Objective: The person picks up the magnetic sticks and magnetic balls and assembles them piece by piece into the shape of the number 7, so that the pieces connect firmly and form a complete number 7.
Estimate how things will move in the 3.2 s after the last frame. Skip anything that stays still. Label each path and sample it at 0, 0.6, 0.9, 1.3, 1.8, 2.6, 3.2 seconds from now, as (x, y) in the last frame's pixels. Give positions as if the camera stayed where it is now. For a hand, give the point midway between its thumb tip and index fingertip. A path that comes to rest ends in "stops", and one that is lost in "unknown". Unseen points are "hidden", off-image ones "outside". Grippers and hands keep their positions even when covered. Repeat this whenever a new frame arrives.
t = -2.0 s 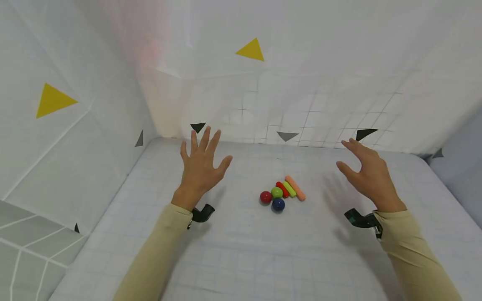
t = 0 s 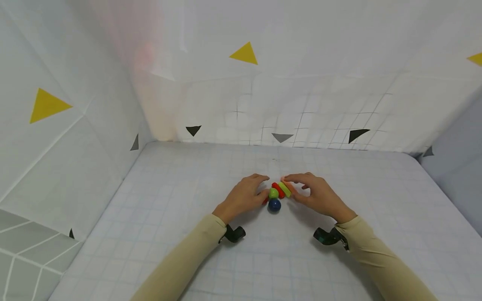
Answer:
green magnetic ball: (273, 193) (273, 193) (273, 193) (273, 193) (272, 194) (277, 184) (273, 180)
left hand: (275, 185) (273, 186) (271, 188) (269, 189) (266, 190) (261, 186) (255, 184)
right hand: (292, 187) (285, 192) (282, 192) (279, 193) (278, 194) (281, 184) (278, 182)

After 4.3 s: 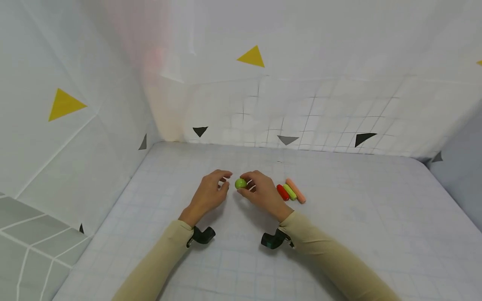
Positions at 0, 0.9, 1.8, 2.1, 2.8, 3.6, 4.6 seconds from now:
green magnetic ball: (240, 184) (241, 185) (252, 182) (252, 182) (253, 182) (242, 179) (241, 179)
blue magnetic ball: hidden (287, 204) (299, 201) (300, 200) (310, 201) (321, 202) (334, 199)
yellow-green magnetic stick: (290, 191) (290, 191) (302, 186) (302, 186) (306, 185) (308, 183) (320, 181)
red magnetic ball: hidden (279, 194) (291, 191) (293, 190) (302, 191) (314, 192) (326, 188)
red magnetic stick: (283, 192) (284, 192) (295, 186) (295, 186) (300, 186) hidden hidden
peach magnetic stick: (296, 191) (296, 191) (310, 185) (310, 185) (310, 185) (314, 183) (323, 179)
left hand: (235, 179) (238, 184) (247, 183) (250, 182) (258, 182) (249, 181) (247, 179)
right hand: (244, 185) (245, 186) (257, 183) (257, 184) (268, 184) (278, 184) (290, 179)

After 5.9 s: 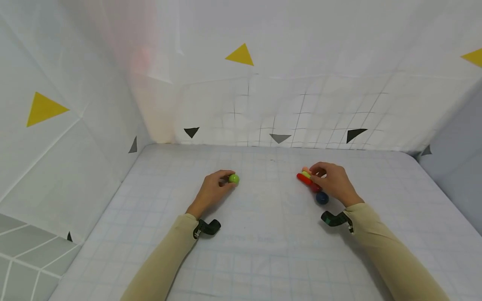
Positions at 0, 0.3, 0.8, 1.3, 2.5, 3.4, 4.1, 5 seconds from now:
yellow-green magnetic stick: (307, 175) (306, 175) (306, 176) (306, 175) (307, 170) (301, 167) (290, 166) (273, 167)
right hand: (316, 175) (315, 176) (312, 175) (312, 175) (312, 170) (307, 168) (295, 168) (277, 168)

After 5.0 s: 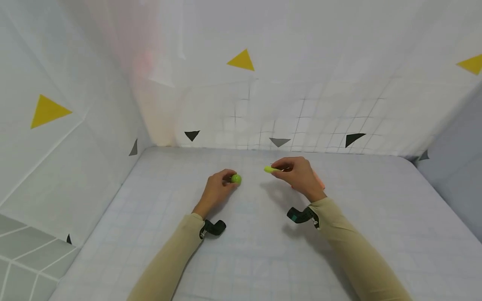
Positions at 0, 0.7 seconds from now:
yellow-green magnetic stick: (273, 170) (261, 173)
right hand: (277, 171) (265, 173)

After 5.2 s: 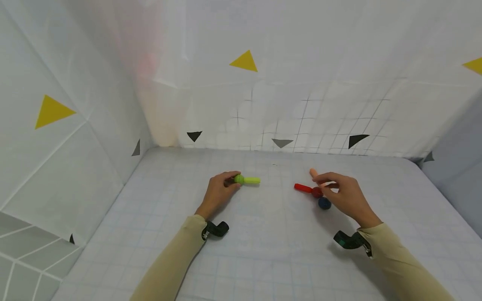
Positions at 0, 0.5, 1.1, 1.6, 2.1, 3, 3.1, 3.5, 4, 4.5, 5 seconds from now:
blue magnetic ball: (325, 203) (325, 203) (324, 203) (324, 203) (326, 202) (325, 196) (325, 194) (323, 191) (318, 188) (312, 184) (303, 180)
right hand: (324, 184) (326, 197) (326, 203) (328, 205) (328, 204) (327, 197) (327, 196) (325, 192) (321, 190) (315, 184) (306, 181)

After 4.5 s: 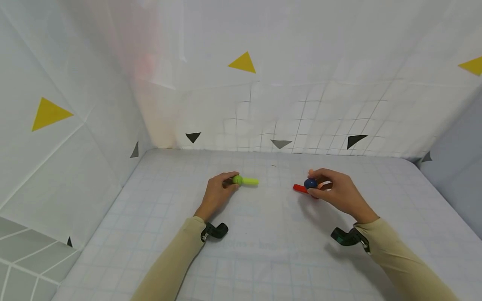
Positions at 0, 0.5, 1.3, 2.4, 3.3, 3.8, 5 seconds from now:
blue magnetic ball: (310, 184) (302, 180) (282, 178) (269, 179) (264, 180) stops
right hand: (314, 184) (304, 181) (285, 178) (273, 179) (266, 180) (264, 181) (272, 181)

